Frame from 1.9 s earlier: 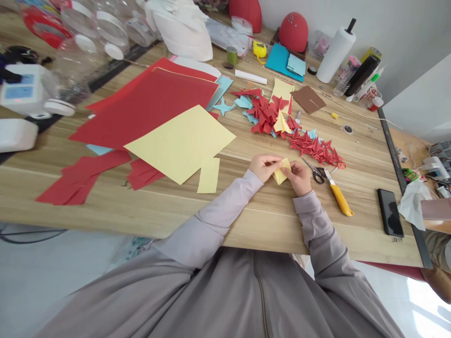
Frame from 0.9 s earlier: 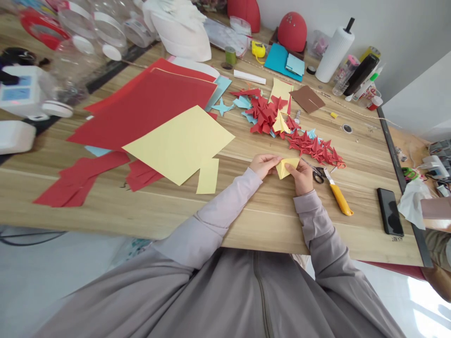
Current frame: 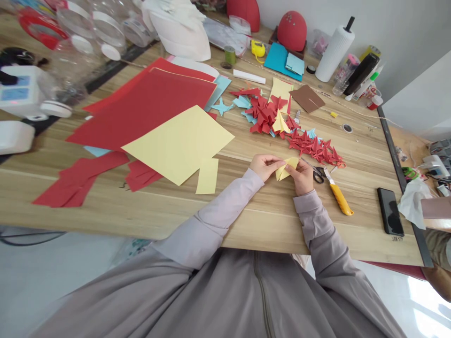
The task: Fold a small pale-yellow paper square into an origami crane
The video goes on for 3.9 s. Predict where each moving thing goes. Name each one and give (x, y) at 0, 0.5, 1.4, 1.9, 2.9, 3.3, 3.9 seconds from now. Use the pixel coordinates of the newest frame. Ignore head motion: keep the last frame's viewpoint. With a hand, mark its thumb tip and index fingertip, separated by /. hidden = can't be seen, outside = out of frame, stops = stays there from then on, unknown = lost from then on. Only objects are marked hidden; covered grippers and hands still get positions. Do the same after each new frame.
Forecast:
small folded pale-yellow paper: (285, 169) (284, 170) (282, 175) (280, 177) (277, 178) (279, 180) (283, 176)
left hand: (287, 163)/(284, 162) (286, 166)/(283, 161) (287, 167)/(282, 167) (289, 168)/(285, 167) (283, 156)/(281, 166) (289, 165)/(285, 168) (290, 173)/(289, 166)
right hand: (285, 166)/(288, 164) (285, 165)/(289, 164) (281, 170)/(284, 169) (278, 172)/(281, 173) (276, 174)/(279, 174) (277, 174)/(281, 175) (280, 172)/(284, 172)

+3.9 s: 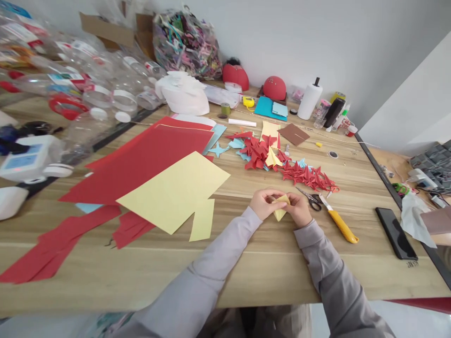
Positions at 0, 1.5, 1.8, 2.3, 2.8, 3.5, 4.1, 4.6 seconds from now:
left hand: (288, 205)/(285, 198) (280, 196)/(275, 193) (283, 199)/(278, 194) (283, 198)/(279, 194) (282, 192)/(278, 195) (278, 188)/(277, 192) stops

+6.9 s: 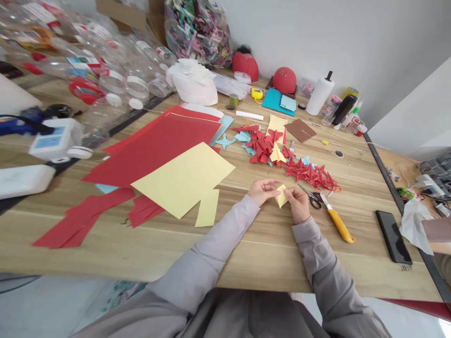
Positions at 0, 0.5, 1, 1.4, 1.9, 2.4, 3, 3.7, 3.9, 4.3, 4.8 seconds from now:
left hand: (283, 193)/(281, 182) (282, 191)/(279, 182) (283, 192)/(279, 183) (284, 196)/(281, 183) (287, 204)/(286, 189) (283, 193)/(279, 179) (283, 194)/(280, 180) (285, 195)/(279, 179) (286, 197)/(281, 180) (287, 201)/(283, 186) (287, 205)/(285, 186)
right hand: (285, 190)/(284, 196) (277, 198)/(279, 195) (276, 199)/(278, 192) (286, 190)/(290, 187) (286, 190)/(288, 199) (290, 187)/(288, 197) (287, 189)/(285, 198) (286, 190)/(285, 192) (284, 190)/(284, 194) (282, 192)/(285, 194) (286, 189)/(287, 196)

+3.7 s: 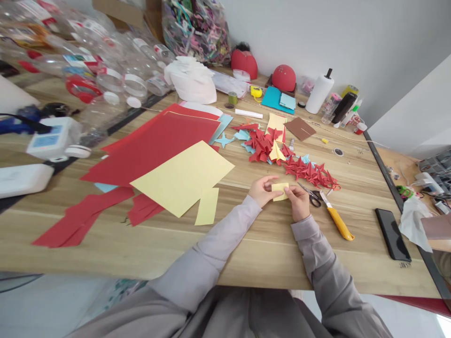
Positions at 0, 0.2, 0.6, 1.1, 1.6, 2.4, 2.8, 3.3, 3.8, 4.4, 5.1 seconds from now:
left hand: (285, 194)/(279, 177) (286, 196)/(281, 179) (287, 200)/(283, 184) (286, 203)/(285, 185) (287, 202)/(283, 181) (287, 197)/(282, 182) (285, 195)/(281, 182) (284, 197)/(282, 182) (279, 184)/(275, 177) (281, 185)/(278, 178) (281, 189)/(281, 186)
right hand: (285, 189)/(284, 190) (284, 189)/(284, 193) (282, 191)/(284, 193) (285, 187)/(287, 194) (281, 191)/(285, 197) (293, 184)/(293, 196) (280, 192)/(284, 194) (292, 184)/(290, 197) (288, 186)/(285, 186) (291, 186)/(287, 185) (285, 189)/(284, 186)

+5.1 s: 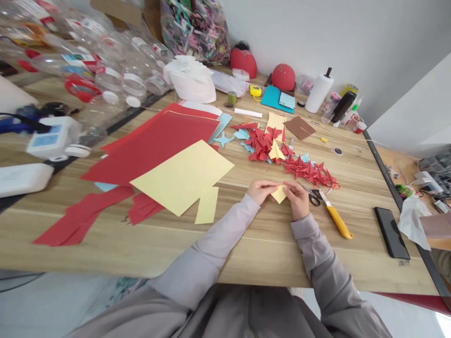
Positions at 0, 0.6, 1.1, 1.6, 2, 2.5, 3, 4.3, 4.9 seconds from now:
left hand: (281, 188)/(281, 185) (278, 189)/(280, 187) (281, 189)/(279, 184) (281, 187)/(279, 183) (284, 201)/(284, 182) (282, 197)/(285, 181) (281, 187)/(279, 184) (281, 187)/(283, 185) (279, 183)/(279, 181)
right hand: (284, 188)/(284, 184) (286, 188)/(285, 187) (282, 189)/(283, 186) (283, 189)/(283, 185) (288, 186)/(288, 184) (287, 185)/(286, 186) (286, 186)/(281, 188) (276, 193)/(278, 193) (280, 190)/(282, 189)

